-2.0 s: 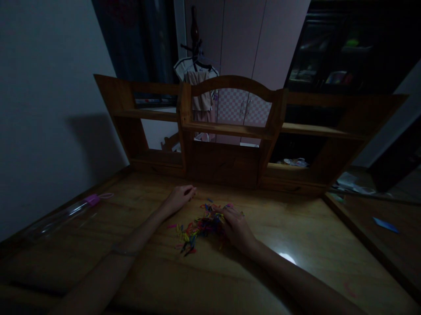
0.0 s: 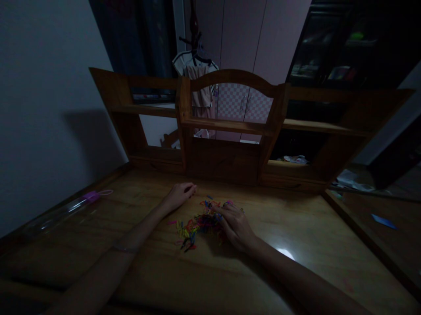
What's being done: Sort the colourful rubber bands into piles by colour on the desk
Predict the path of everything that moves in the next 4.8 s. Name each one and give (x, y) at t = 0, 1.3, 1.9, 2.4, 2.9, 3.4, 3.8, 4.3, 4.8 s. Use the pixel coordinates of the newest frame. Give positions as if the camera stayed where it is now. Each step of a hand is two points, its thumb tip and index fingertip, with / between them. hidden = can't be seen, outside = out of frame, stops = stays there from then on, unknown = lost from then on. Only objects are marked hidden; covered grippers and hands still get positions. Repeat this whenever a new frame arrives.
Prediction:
left hand: (196, 187)/(195, 193) (196, 187)/(195, 194) (197, 187)/(196, 194) (197, 187)/(196, 194) (197, 188)/(196, 194) (196, 188)/(196, 194) (204, 198)/(210, 192) (207, 204)/(207, 202) (206, 199)/(203, 200)

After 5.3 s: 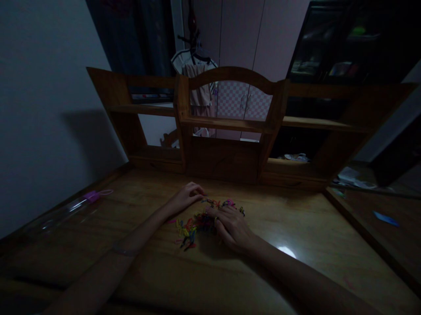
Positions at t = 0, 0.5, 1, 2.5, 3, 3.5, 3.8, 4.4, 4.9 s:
pile of colourful rubber bands: (206, 222) (206, 222) (205, 222) (210, 222) (212, 223) (222, 220) (215, 225) (222, 223) (216, 225)
left hand: (203, 196)/(204, 194) (201, 192)/(206, 190) (202, 196)/(205, 196) (179, 177)/(186, 179) (179, 177)/(186, 180) (178, 177)/(185, 180) (178, 178)/(185, 180) (182, 180)/(189, 183) (208, 262)/(214, 253)
right hand: (217, 222)/(207, 210) (217, 223)/(206, 210) (215, 220)/(208, 215) (167, 227)/(166, 224) (185, 237)/(186, 228) (196, 232)/(197, 229) (185, 263)/(184, 256) (199, 244)/(199, 236) (225, 261)/(213, 239)

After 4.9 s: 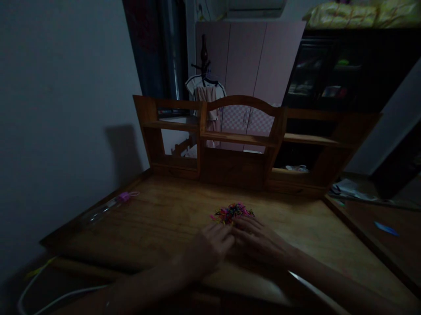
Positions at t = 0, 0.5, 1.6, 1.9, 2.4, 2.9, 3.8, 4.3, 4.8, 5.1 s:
left hand: (231, 244)/(235, 239) (238, 244)/(241, 203) (236, 202)/(237, 203) (238, 205)/(239, 205) (239, 217)/(242, 208) (239, 214)/(240, 214) (242, 210)/(241, 212) (242, 211)/(240, 214) (237, 204)/(234, 208) (241, 210)/(240, 213)
right hand: (242, 248)/(232, 230) (241, 236)/(247, 200) (252, 208)/(245, 205) (251, 210)/(247, 205) (248, 216)/(245, 205) (249, 216)/(245, 211) (245, 220)/(241, 213) (248, 216)/(244, 216) (253, 214)/(249, 214) (250, 215)/(246, 216)

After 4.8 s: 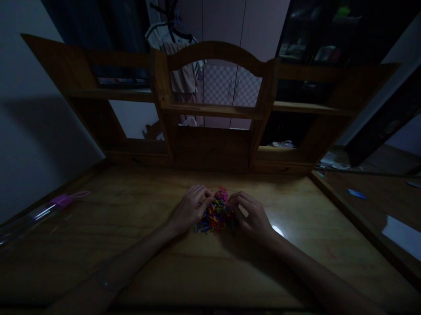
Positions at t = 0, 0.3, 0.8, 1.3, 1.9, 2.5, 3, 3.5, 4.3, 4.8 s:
left hand: (214, 198)/(212, 202) (220, 204)/(218, 207) (220, 205)/(218, 208) (221, 206)/(220, 209) (220, 207)/(219, 211) (216, 204)/(212, 190) (219, 204)/(219, 203) (213, 198)/(215, 193) (205, 194)/(210, 188) (208, 195)/(215, 196)
right hand: (234, 208)/(229, 208) (230, 209)/(225, 211) (230, 208)/(226, 210) (229, 209)/(229, 213) (233, 213)/(233, 217) (230, 217)/(230, 196) (229, 204)/(226, 206) (233, 201)/(226, 193) (232, 205)/(226, 198) (232, 206)/(225, 203)

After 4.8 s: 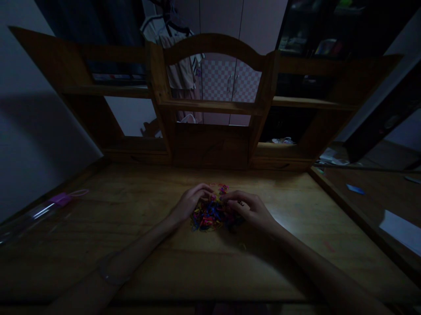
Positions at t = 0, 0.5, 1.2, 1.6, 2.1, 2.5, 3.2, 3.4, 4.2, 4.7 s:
pile of colourful rubber bands: (216, 212) (221, 212) (239, 226) (241, 228) (236, 228) (242, 230) (246, 230) (244, 230) (245, 231) (247, 233)
left hand: (207, 191)/(214, 192) (207, 189)/(216, 191) (222, 171)/(225, 179) (244, 193)/(250, 200) (217, 200)/(222, 200) (237, 221)/(231, 204) (246, 239)/(250, 214) (246, 231)/(248, 221) (249, 234)/(259, 223) (255, 222)/(263, 211)
right hand: (232, 202)/(224, 199) (251, 182)/(242, 186) (269, 175)/(255, 184) (262, 177)/(252, 187) (247, 187)/(236, 201) (256, 181)/(242, 195) (261, 177)/(250, 192) (260, 178)/(250, 193) stops

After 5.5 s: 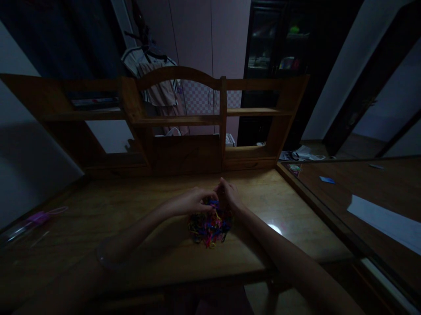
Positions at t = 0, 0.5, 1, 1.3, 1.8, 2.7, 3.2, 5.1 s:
clear plastic tube with purple cap: (15, 233) (15, 233) (15, 233) (15, 233) (15, 233) (15, 233) (15, 233) (62, 207)
left hand: (216, 211)/(221, 204) (219, 224)/(226, 209) (219, 208)/(218, 209) (217, 212)/(220, 207) (216, 220)/(222, 218) (218, 215)/(225, 207) (216, 217)/(218, 204) (115, 186)/(108, 182)

